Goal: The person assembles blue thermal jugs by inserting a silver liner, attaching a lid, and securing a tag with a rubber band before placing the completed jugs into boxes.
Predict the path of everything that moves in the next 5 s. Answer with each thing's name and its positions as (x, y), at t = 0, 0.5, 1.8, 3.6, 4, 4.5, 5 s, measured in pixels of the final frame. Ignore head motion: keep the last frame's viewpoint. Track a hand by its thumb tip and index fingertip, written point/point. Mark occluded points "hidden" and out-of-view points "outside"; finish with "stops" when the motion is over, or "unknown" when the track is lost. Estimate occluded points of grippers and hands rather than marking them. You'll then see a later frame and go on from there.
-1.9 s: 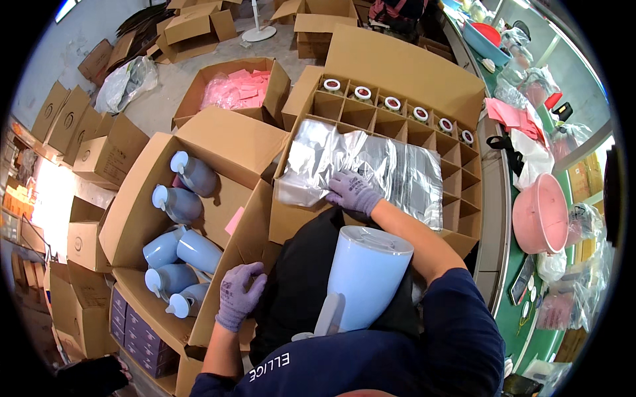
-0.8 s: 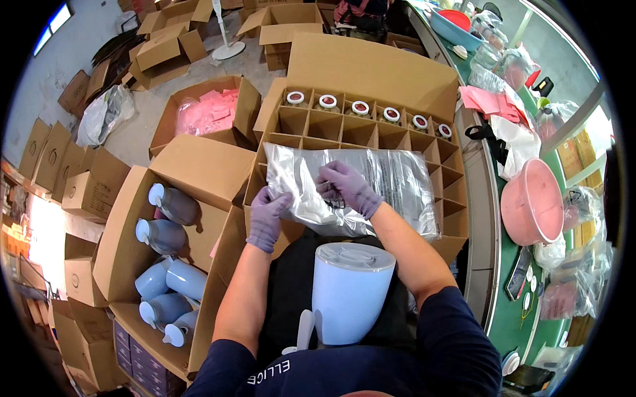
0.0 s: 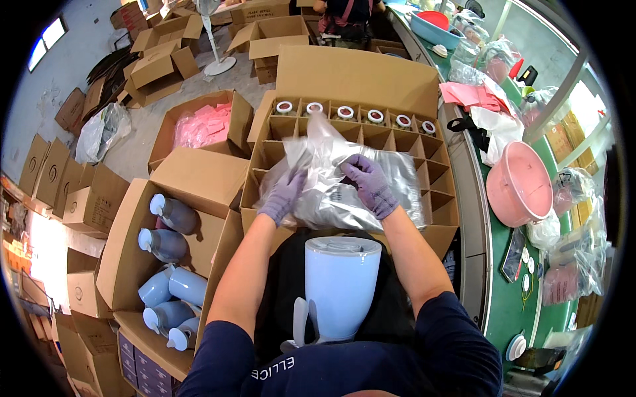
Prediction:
blue thermal jug: (340, 288) (340, 288) (340, 288) (340, 288) (340, 288) (340, 288) (342, 267)
clear plastic bag: (323, 174) (338, 178) (324, 183) (356, 169) (341, 215) (337, 253) (343, 271)
left hand: (307, 175)/(304, 173) (322, 174)/(320, 173) (296, 185)/(301, 184) (311, 184)/(314, 180) (295, 258)/(296, 246) (287, 313)/(285, 304) (252, 313)/(253, 304)
right hand: (343, 167)/(342, 169) (349, 185)/(348, 179) (330, 205)/(329, 200) (379, 197)/(371, 196) (381, 257)/(381, 247) (354, 321)/(354, 317) (293, 311)/(295, 304)

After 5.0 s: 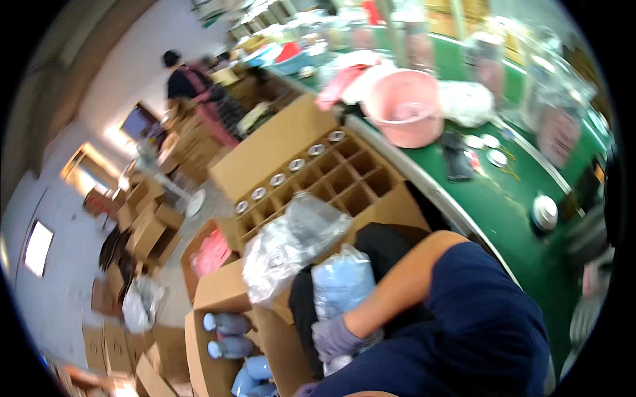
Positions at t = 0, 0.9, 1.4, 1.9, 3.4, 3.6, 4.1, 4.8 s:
blue thermal jug: (344, 296) (510, 99) (520, 99) stops
clear plastic bag: (344, 298) (516, 78) (522, 88) stops
blue thermal jug: (258, 368) (258, 368) (258, 368) (259, 375) (326, 296) (330, 296) stops
silver glass liner: (316, 151) (316, 151) (316, 151) (316, 151) (316, 151) (309, 156) (259, 166) (267, 226)
left hand: (305, 372)/(302, 366) (358, 304)/(368, 258) (250, 321)/(290, 299) (266, 376)/(261, 381) (298, 284)/(291, 286) (304, 280)/(291, 278) (267, 231)/(219, 217) (244, 252)/(210, 235)
right hand: (331, 351)/(329, 346) (529, 85)/(539, 79) (526, 103)/(525, 95) (374, 141)/(367, 129) (305, 165)/(305, 160) (307, 155)/(308, 148) (259, 167)/(248, 151) (286, 197)/(271, 207)

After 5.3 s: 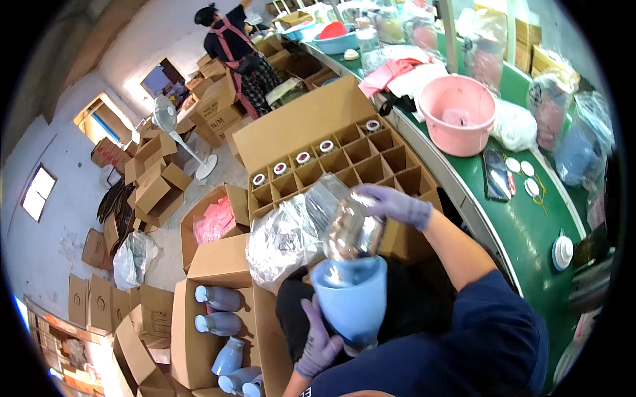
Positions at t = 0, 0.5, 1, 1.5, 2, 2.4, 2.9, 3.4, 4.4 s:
blue thermal jug: (351, 301) (371, 302) (374, 303) (342, 300) (350, 292) stops
silver glass liner: (355, 228) hidden hidden hidden (344, 267) stops
left hand: (346, 335)/(306, 296) (315, 327)/(303, 297) (329, 343)/(317, 319) (315, 286)/(304, 260) (290, 274)/(299, 253) (249, 319)/(255, 318) (269, 304)/(272, 301) (267, 291)/(270, 286) (298, 248)/(287, 224)
right hand: (363, 211)/(353, 196) (410, 287)/(402, 275) (396, 271)/(394, 263) (320, 268)/(323, 261) (472, 260)/(477, 257) (467, 253)/(471, 251) (466, 256)/(472, 254) (469, 254)/(475, 251) (358, 213)/(337, 195)

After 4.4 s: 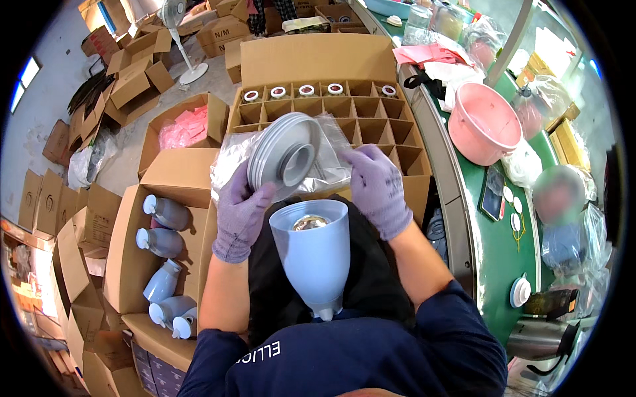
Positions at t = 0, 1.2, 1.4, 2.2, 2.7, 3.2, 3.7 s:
blue thermal jug: (313, 256) (313, 256) (306, 247) (315, 246) (317, 244) (316, 249) (321, 241)
round gray jug base lid: (285, 157) (310, 201) (307, 200) (311, 199) (312, 198) (312, 201) (317, 194)
left hand: (274, 187)/(266, 154) (272, 182)/(286, 174) (274, 201)/(284, 187) (286, 206)/(298, 183) (284, 201)/(293, 179) (293, 212)/(313, 210) (297, 213)/(302, 172)
right hand: (352, 168)/(338, 140) (351, 188)/(331, 171) (334, 239)/(309, 205) (343, 210)/(319, 180) (344, 193)/(326, 167) (326, 215)/(317, 184) (337, 177)/(310, 181)

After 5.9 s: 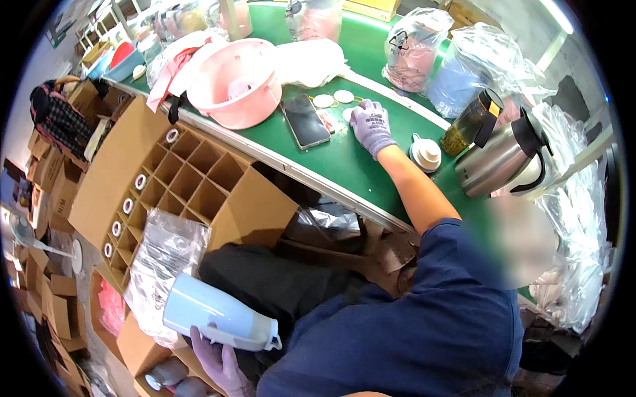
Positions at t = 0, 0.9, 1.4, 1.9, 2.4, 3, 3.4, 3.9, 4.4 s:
round tag with rubber band: (350, 114) (265, 238) (198, 344) (200, 352) (191, 341) (254, 359) (290, 342) (288, 337) (288, 337)
clear plastic bag: (164, 266) (164, 266) (164, 266) (164, 266) (164, 266) (164, 266) (164, 266) (163, 273) (147, 272)
left hand: (225, 347)/(191, 328) (201, 381)/(190, 369) (204, 351)/(178, 335) (201, 360)/(183, 355) (193, 348)/(184, 347) (274, 368)/(263, 366) (281, 370)/(280, 366) (153, 332)/(148, 346) (125, 281)/(122, 277)
right hand: (352, 121)/(359, 113) (345, 199)/(346, 179) (197, 358)/(166, 342) (208, 339)/(171, 316) (203, 298)/(205, 303) (276, 369)/(241, 370) (285, 351)/(271, 352) (262, 283)/(256, 280) (161, 262)/(158, 254)

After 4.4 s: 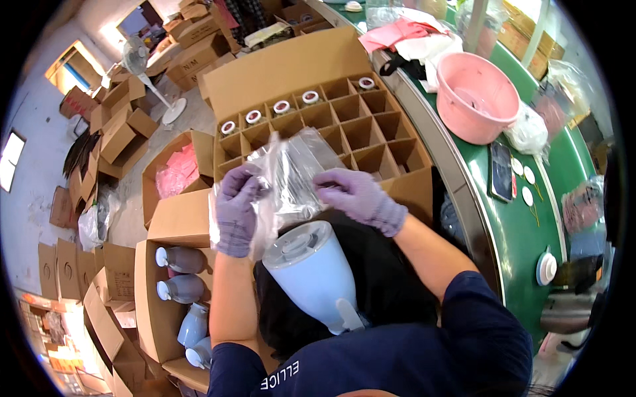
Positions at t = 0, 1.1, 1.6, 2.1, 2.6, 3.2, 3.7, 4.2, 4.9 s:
blue thermal jug: (311, 275) (311, 275) (311, 275) (311, 275) (311, 275) (311, 275) (311, 275) (311, 280) (580, 167)
clear plastic bag: (273, 184) (286, 170) (265, 188) (278, 189) (291, 246) (331, 277) (319, 284) (328, 319) (578, 146)
left hand: (254, 177)/(253, 171) (264, 198)/(262, 188) (258, 212)/(254, 205) (227, 219)/(224, 219) (264, 293)/(265, 286) (332, 356)/(336, 349) (332, 362)/(335, 355) (273, 365)/(277, 356) (288, 310)/(290, 291)
right hand: (322, 193)/(317, 182) (276, 193)/(278, 195) (258, 191)/(261, 192) (324, 165)/(312, 173) (353, 261)/(358, 261) (400, 341)/(394, 331) (390, 352)/(388, 348) (309, 339)/(311, 330) unknown

